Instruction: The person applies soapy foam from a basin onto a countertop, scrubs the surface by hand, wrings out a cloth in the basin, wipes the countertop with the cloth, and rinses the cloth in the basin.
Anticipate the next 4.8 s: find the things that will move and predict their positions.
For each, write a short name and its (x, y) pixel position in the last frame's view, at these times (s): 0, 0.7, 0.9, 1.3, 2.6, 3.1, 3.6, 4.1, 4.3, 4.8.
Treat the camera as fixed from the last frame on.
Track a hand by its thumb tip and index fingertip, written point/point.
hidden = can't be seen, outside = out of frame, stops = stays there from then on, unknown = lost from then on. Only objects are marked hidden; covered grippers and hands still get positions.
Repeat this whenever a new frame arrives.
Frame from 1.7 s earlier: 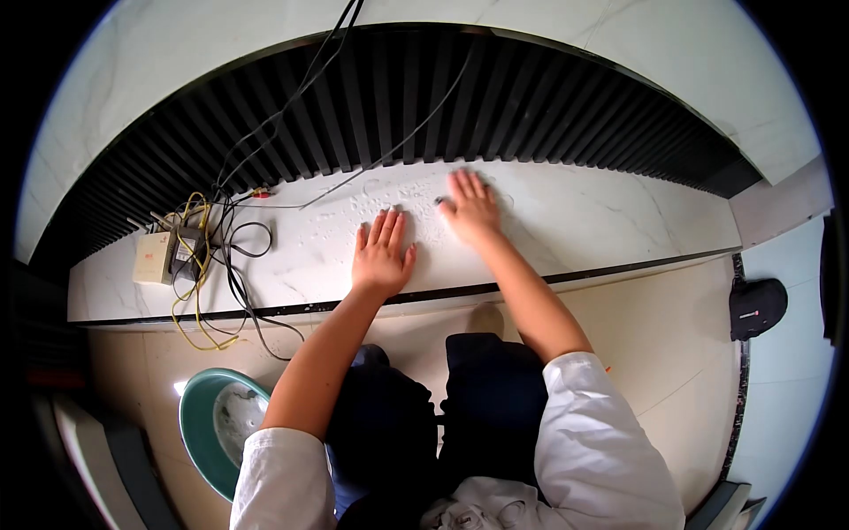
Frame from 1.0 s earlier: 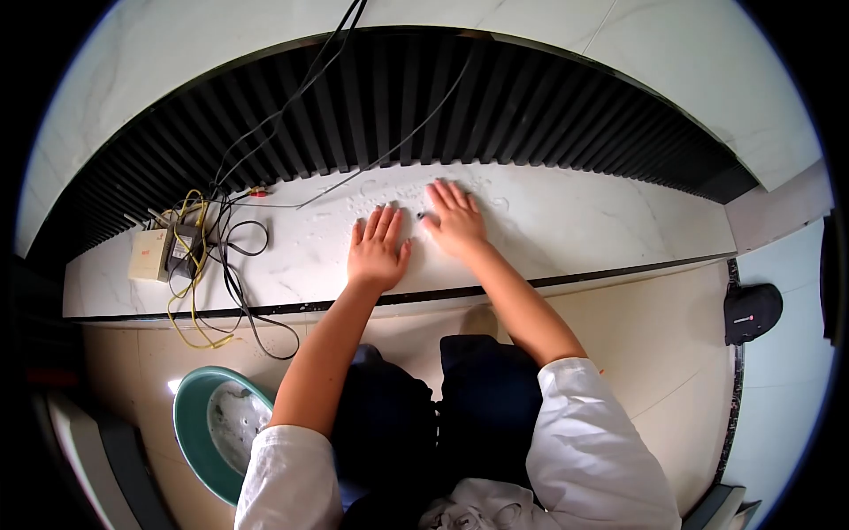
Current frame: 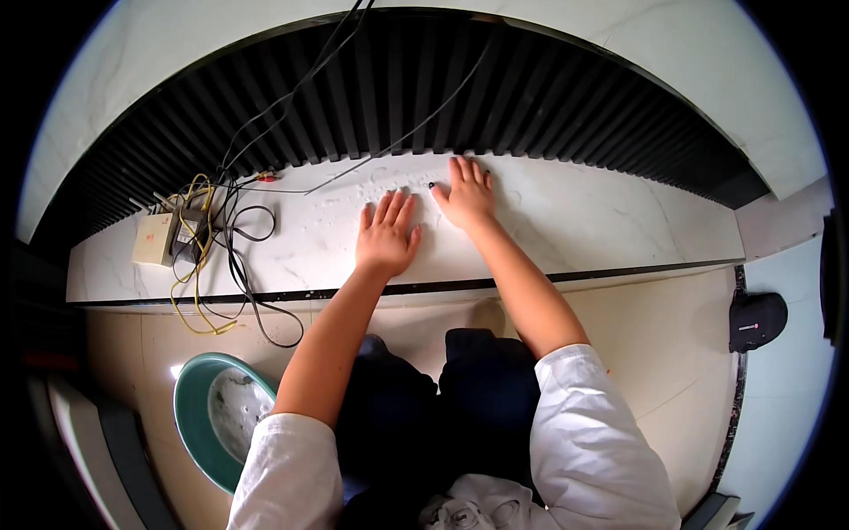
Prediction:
right hand: (436, 188)/(454, 158) (418, 212)/(425, 176) (442, 189)/(458, 161) (427, 216)/(438, 181) (442, 195)/(453, 164) (429, 196)/(439, 165) (439, 180)/(457, 158) (426, 193)/(437, 164) (435, 182)/(455, 157) (437, 188)/(457, 159)

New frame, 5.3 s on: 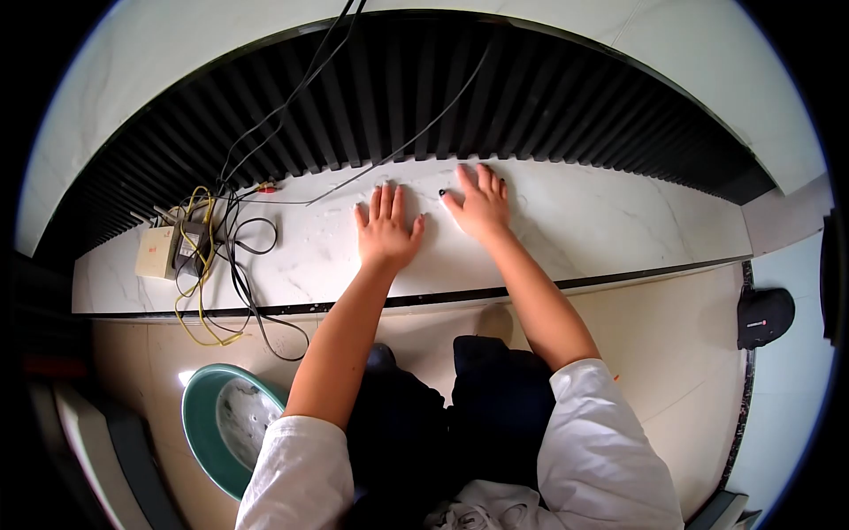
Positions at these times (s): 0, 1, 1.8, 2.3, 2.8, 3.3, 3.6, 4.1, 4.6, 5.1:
right hand: (446, 197)/(463, 167) (443, 200)/(459, 168) (445, 216)/(459, 183) (435, 236)/(444, 197) (457, 217)/(478, 187) (474, 223)/(503, 194) (440, 289)/(440, 247) (421, 277)/(421, 234) (455, 221)/(469, 187) (459, 201)/(476, 168)

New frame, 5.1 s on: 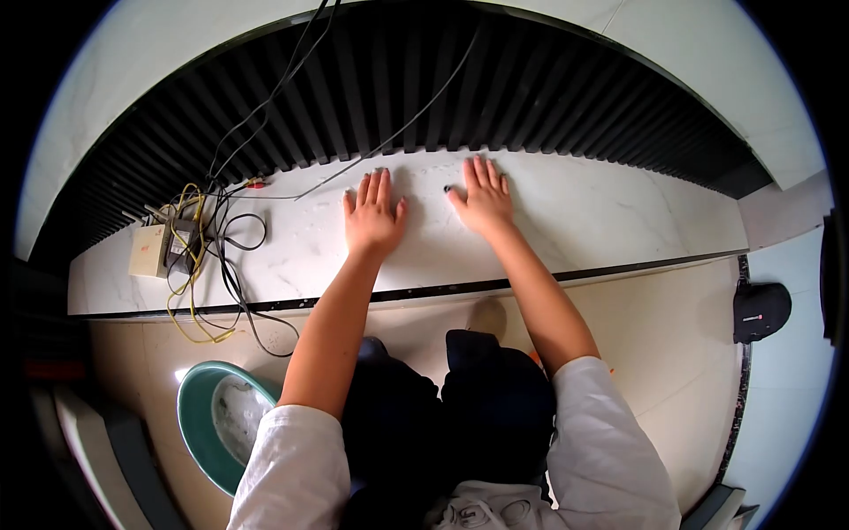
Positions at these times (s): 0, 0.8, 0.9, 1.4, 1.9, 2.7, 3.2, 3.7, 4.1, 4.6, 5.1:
left hand: (400, 201)/(382, 171) (398, 200)/(379, 172) (398, 203)/(380, 174) (391, 201)/(380, 174) (392, 199)/(382, 172) (365, 234)/(349, 200) (381, 225)/(368, 191) (375, 222)/(357, 193) (371, 208)/(355, 181) (385, 220)/(370, 192) (428, 242)/(424, 205)
right hand: (449, 194)/(466, 159) (431, 257)/(432, 215) (444, 209)/(456, 173) (460, 199)/(480, 172) (463, 195)/(487, 169) unknown

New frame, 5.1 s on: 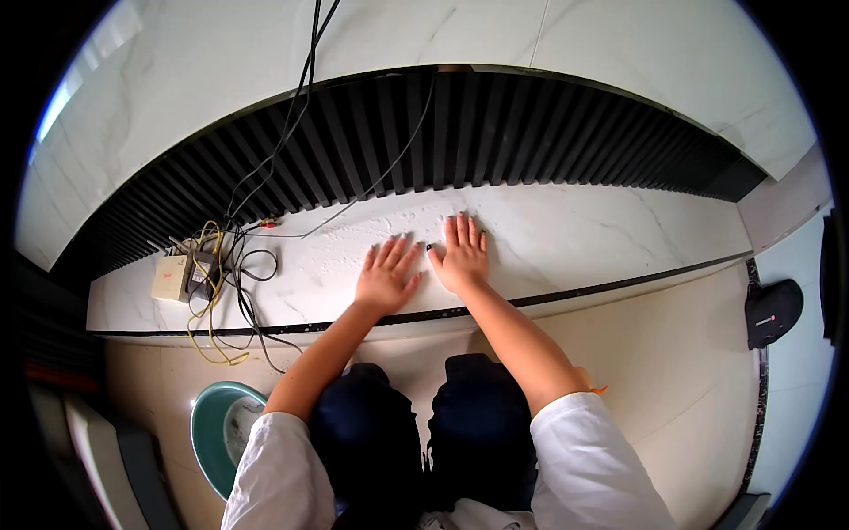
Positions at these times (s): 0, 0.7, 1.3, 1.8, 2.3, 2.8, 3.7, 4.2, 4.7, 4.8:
left hand: (416, 272)/(411, 240) (368, 254)/(354, 228) (362, 306)/(348, 273) stops
right hand: (434, 248)/(452, 218) (433, 249)/(453, 218) (434, 250)/(452, 220) (428, 245)/(443, 216) (436, 254)/(452, 224) (431, 254)/(448, 226) (433, 259)/(446, 229) (439, 246)/(457, 219) (435, 242)/(450, 213) (434, 228)/(454, 202)

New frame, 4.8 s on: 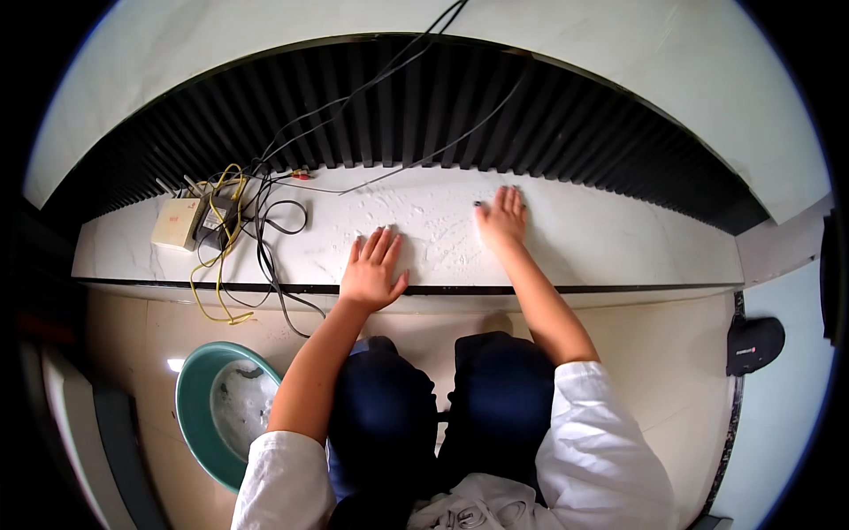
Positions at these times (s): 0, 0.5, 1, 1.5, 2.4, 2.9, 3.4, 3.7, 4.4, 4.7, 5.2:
grey cloth: hidden hidden hidden hidden hidden hidden hidden hidden (279, 429) (274, 420) (264, 420)
right hand: (477, 206)/(498, 185) (499, 234)/(518, 209) (506, 261)/(521, 232) (481, 245)/(490, 213) (502, 197)/(524, 182) (450, 248)/(460, 214) (578, 359)/(594, 340) (612, 379)/(624, 361) (231, 415)/(217, 401) (281, 420)/(271, 405) (270, 416)/(256, 395)

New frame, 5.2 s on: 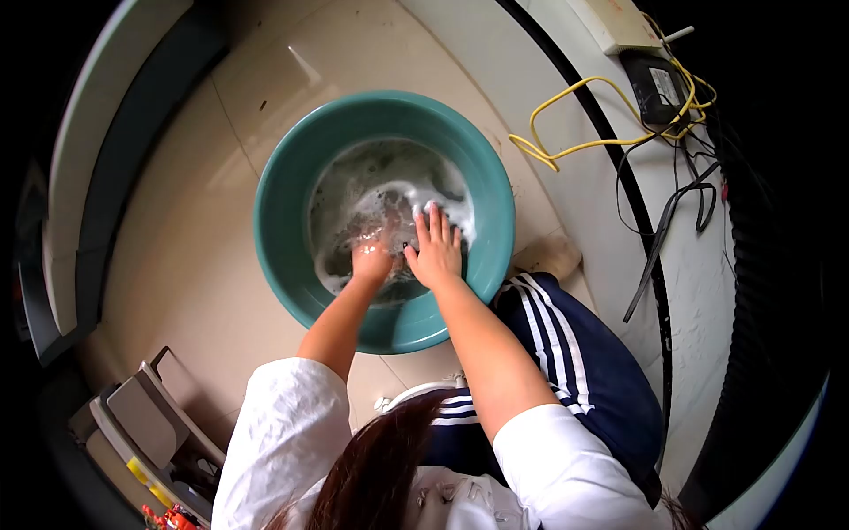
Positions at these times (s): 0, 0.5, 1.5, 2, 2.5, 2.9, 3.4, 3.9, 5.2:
grey cloth: (395, 241) (398, 246) (412, 241) (405, 236) (378, 270) (400, 248) (389, 247) (391, 242) (386, 259)
left hand: (402, 257)/(390, 219) (371, 258)/(370, 227) (397, 247)/(395, 224) (381, 264)/(394, 235) (352, 286)/(345, 244) (330, 257)/(349, 252) (364, 227)/(365, 216) (391, 253)/(396, 234) (408, 280)/(413, 271)
right hand: (410, 248)/(422, 212) (419, 248)/(435, 231) (433, 236)/(436, 223) (418, 225)/(417, 226) (400, 222)/(376, 231) (439, 205)/(408, 205) (421, 196)/(391, 206) (363, 247)/(352, 220) (371, 203)/(363, 222)

